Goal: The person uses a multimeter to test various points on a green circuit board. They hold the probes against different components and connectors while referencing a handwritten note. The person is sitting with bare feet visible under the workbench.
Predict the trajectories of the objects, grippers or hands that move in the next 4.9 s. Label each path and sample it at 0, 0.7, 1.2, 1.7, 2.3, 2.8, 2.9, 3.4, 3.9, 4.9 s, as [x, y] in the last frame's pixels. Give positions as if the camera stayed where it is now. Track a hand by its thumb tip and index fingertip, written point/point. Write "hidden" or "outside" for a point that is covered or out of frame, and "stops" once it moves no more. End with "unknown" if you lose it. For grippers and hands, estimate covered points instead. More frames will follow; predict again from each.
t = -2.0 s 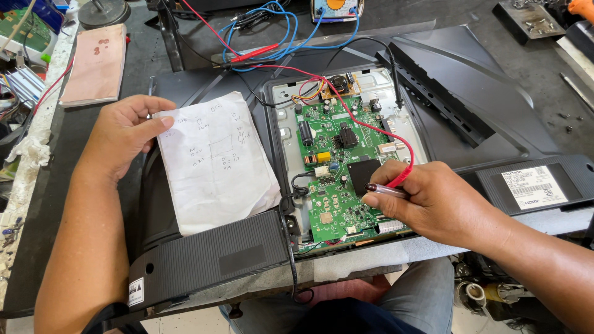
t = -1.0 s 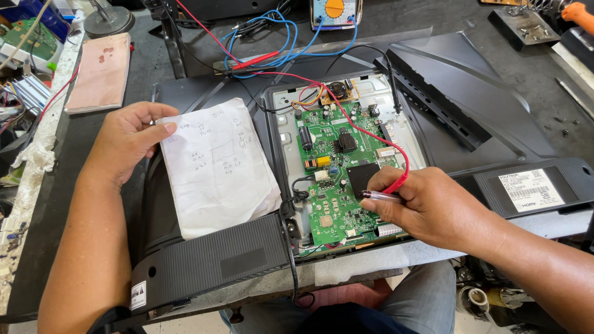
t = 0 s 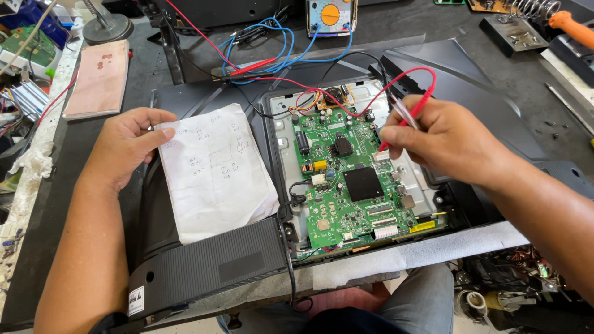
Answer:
red multimeter probe: [405, 122] [388, 129] [386, 131] [386, 130] [400, 108] [446, 27] [427, 34] [434, 45] [459, 45] [520, 44]
clear ballpoint pen: [407, 116] [395, 114] [389, 120] [384, 122] [398, 94] [432, 27] [405, 29] [407, 29] [49, 180] hidden
left hand: [172, 132]/[176, 120] [171, 131]/[176, 122] [172, 132]/[177, 122] [177, 137]/[178, 122] [173, 145]/[172, 138] [200, 159]/[188, 130] [270, 117]/[251, 102] [422, 9]/[413, 35] [82, 129]/[52, 160] [212, 70]/[200, 71]
right hand: [382, 130]/[392, 141] [372, 139]/[377, 138] [367, 141]/[371, 144] [365, 142]/[370, 147] [380, 113]/[382, 133] [416, 52]/[422, 59] [395, 59]/[413, 68] [409, 54]/[405, 75] unknown

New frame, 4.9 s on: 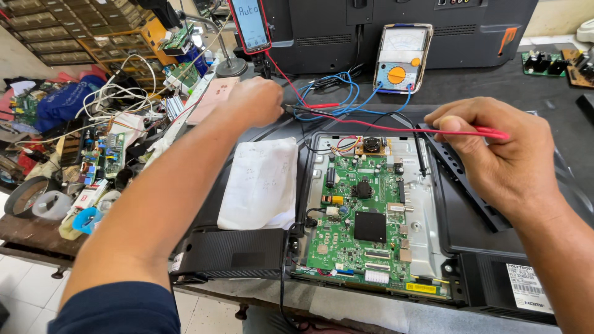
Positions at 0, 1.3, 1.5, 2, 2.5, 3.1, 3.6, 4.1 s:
red multimeter probe: [492, 135] [524, 98] [526, 95] [479, 43] [579, 43] [486, 175] hidden hidden
black multimeter probe: [420, 156] [337, 133] [227, 79] [155, 76] [168, 71] [247, 194] [235, 238] [228, 235]
left hand: [277, 110]/[270, 110] [348, 115]/[349, 125] [226, 65]/[231, 72] [109, 60]/[147, 57] [169, 88]/[172, 104] [248, 206]/[237, 219] [231, 242]/[231, 236] [227, 232]/[232, 228]
right hand: [446, 119]/[438, 132] [531, 55]/[500, 72] [543, 48]/[509, 61] [486, 35]/[463, 35] [590, 46]/[559, 58] [484, 139]/[468, 171] unknown

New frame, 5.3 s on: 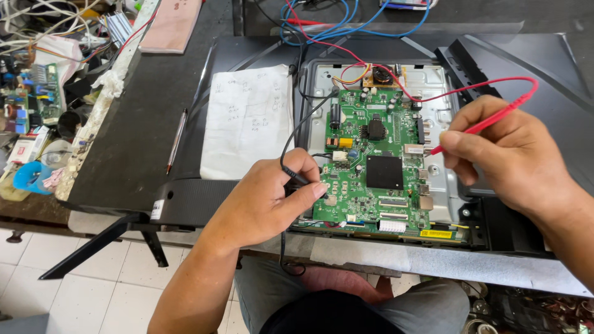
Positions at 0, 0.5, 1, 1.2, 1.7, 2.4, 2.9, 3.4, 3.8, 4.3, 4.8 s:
red multimeter probe: [478, 127] [455, 145] [454, 135] [460, 134] [479, 97] [466, 117] [468, 112] [469, 109] [469, 110] [468, 112] [466, 114]
black multimeter probe: [301, 180] [305, 178] [307, 175] [309, 156] [325, 144] [311, 142] [324, 152] [298, 109] [303, 95] [332, 118] [306, 102]
left hand: [321, 187]/[312, 186] [325, 187]/[316, 186] [325, 185]/[315, 185] [333, 166]/[324, 168] [344, 150]/[335, 156] [330, 143]/[324, 150] [341, 154]/[343, 153] [313, 110]/[308, 117] [320, 95]/[315, 102] [350, 126]/[346, 131] [322, 103]/[318, 112]
right hand: [442, 137]/[452, 146] [421, 158]/[422, 154] [424, 144]/[426, 139] [431, 138]/[430, 137] [459, 91]/[459, 117] [441, 115]/[444, 137] [444, 112]/[446, 126] [443, 113]/[445, 123] stops

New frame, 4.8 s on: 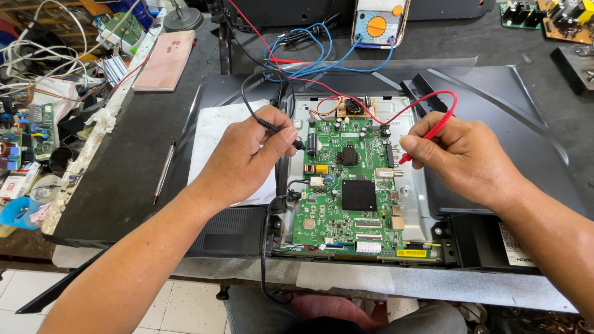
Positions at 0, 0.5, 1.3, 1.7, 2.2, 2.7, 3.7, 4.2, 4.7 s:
red multimeter probe: [426, 138] [426, 139] [425, 140] [423, 143] [397, 189] [411, 157] [412, 158] [408, 165] [407, 173]
black multimeter probe: [278, 132] [320, 153] [278, 216] [275, 217] [281, 213] stops
left hand: [293, 132]/[290, 140] [338, 159]/[335, 163] [295, 218]/[294, 215] [294, 222]/[287, 221] [299, 219]/[292, 218] [298, 219]/[291, 222] stops
right hand: [405, 141]/[410, 150] [406, 140]/[416, 153] [404, 141]/[413, 157] [402, 146]/[409, 160] [382, 206]/[369, 203] [386, 166]/[386, 164] [384, 173]/[392, 171] [383, 183]/[396, 185] [385, 193]/[396, 195]

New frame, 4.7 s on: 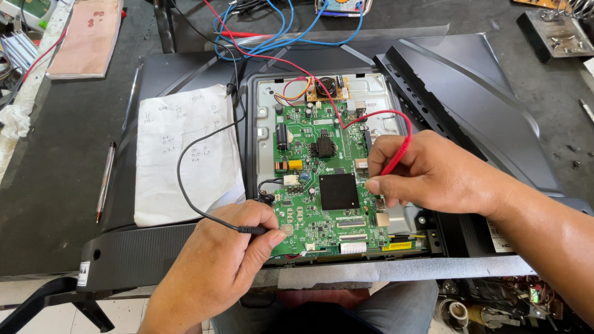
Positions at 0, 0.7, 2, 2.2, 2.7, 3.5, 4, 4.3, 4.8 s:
red multimeter probe: [392, 163] [389, 183] [382, 198] [382, 197] [382, 197] [380, 196] [382, 192] stops
right hand: [369, 187]/[381, 188] [367, 209]/[370, 209] [367, 219]/[360, 213] [366, 220]/[359, 214] [367, 218]/[358, 213] [367, 217]/[356, 209] [366, 215]/[360, 214] stops

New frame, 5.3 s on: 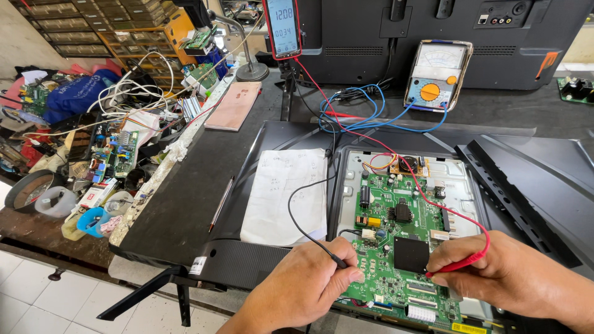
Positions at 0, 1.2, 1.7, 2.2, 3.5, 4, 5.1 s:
red multimeter probe: [457, 265] [460, 265] [459, 272] [462, 274] [467, 279] stops
right hand: [437, 284]/[431, 284] [443, 286]/[434, 277] [442, 289]/[432, 282] [440, 290]/[434, 286] [443, 295]/[433, 286] stops

